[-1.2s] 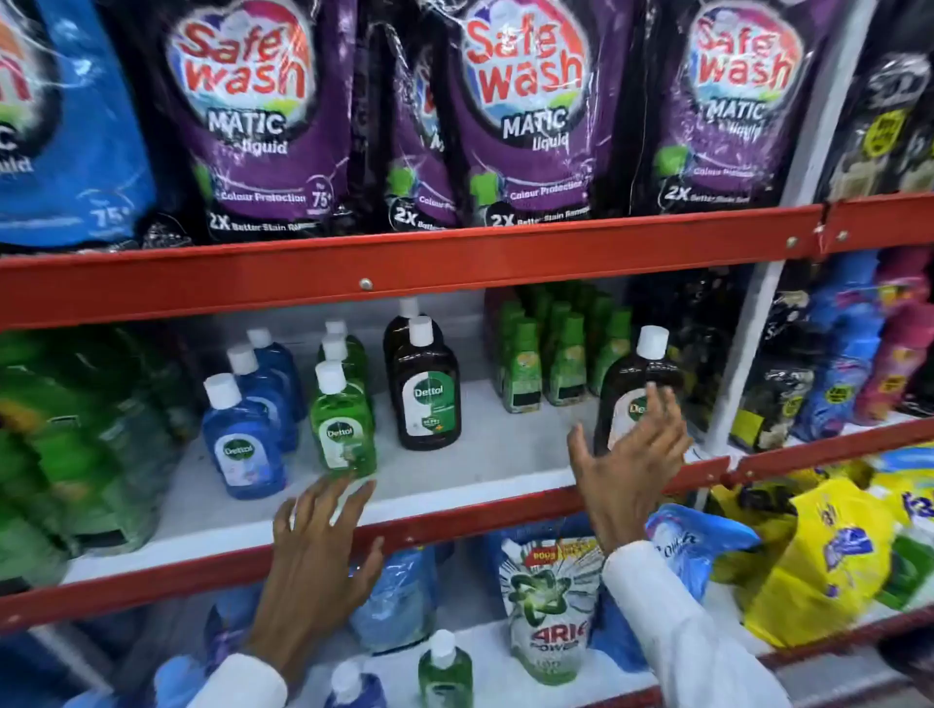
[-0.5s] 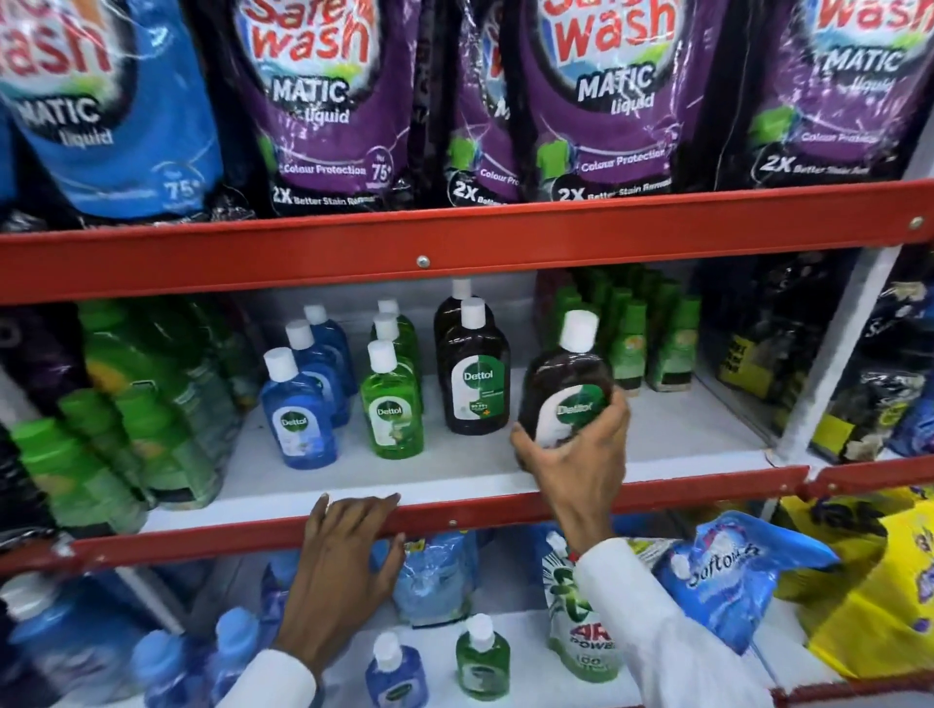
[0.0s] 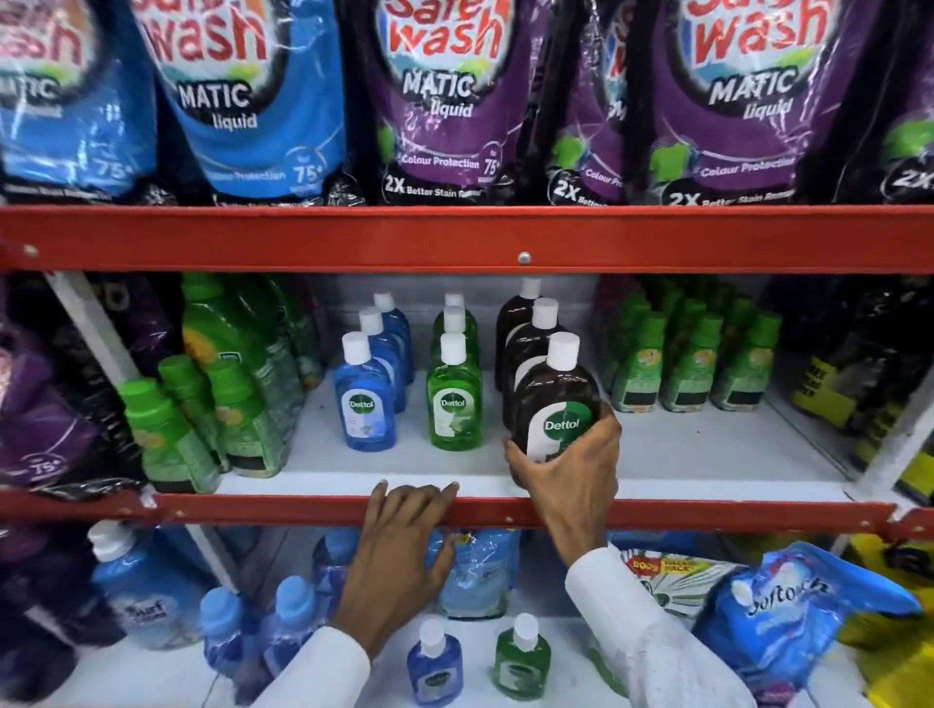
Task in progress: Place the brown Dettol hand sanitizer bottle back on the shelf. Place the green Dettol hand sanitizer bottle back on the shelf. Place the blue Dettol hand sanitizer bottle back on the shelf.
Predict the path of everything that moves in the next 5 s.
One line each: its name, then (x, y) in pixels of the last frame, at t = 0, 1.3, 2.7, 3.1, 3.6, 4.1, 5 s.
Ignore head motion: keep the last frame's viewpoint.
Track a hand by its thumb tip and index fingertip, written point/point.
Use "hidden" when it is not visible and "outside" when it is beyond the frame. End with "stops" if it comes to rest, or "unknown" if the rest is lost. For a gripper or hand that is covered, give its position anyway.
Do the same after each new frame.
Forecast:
green Dettol bottle: (521, 661) (452, 494) (431, 425) stops
blue Dettol bottle: (433, 667) (433, 667) (427, 668) (403, 638) (343, 431) (347, 433) (358, 433)
left hand: (453, 539)/(453, 488) (368, 548)/(380, 491) (325, 560)/(355, 486) (277, 567)/(295, 492) (281, 564)/(297, 494) (300, 500)/(300, 462) (348, 470)/(335, 455)
right hand: (506, 443)/(596, 406) (450, 501)/(473, 442) (443, 685)/(432, 624) (398, 634)/(414, 604) (332, 413)/(359, 388) (339, 436)/(373, 397) (380, 462)/(387, 451)

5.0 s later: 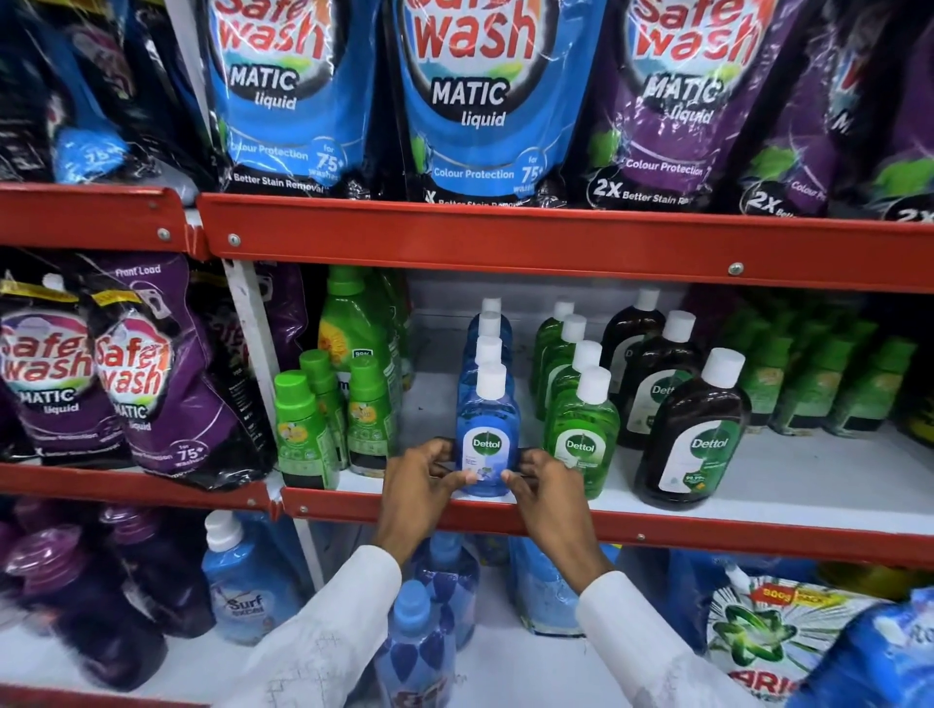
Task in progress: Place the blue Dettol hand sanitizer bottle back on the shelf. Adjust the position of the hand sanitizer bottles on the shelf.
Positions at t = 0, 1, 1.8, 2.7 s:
left hand: (476, 475)/(461, 459) (567, 472)/(557, 457) (565, 474)/(547, 451) (667, 480)/(645, 455)
right hand: (506, 469)/(510, 457) (603, 474)/(601, 458) (623, 482)/(629, 457) (729, 485)/(723, 464)

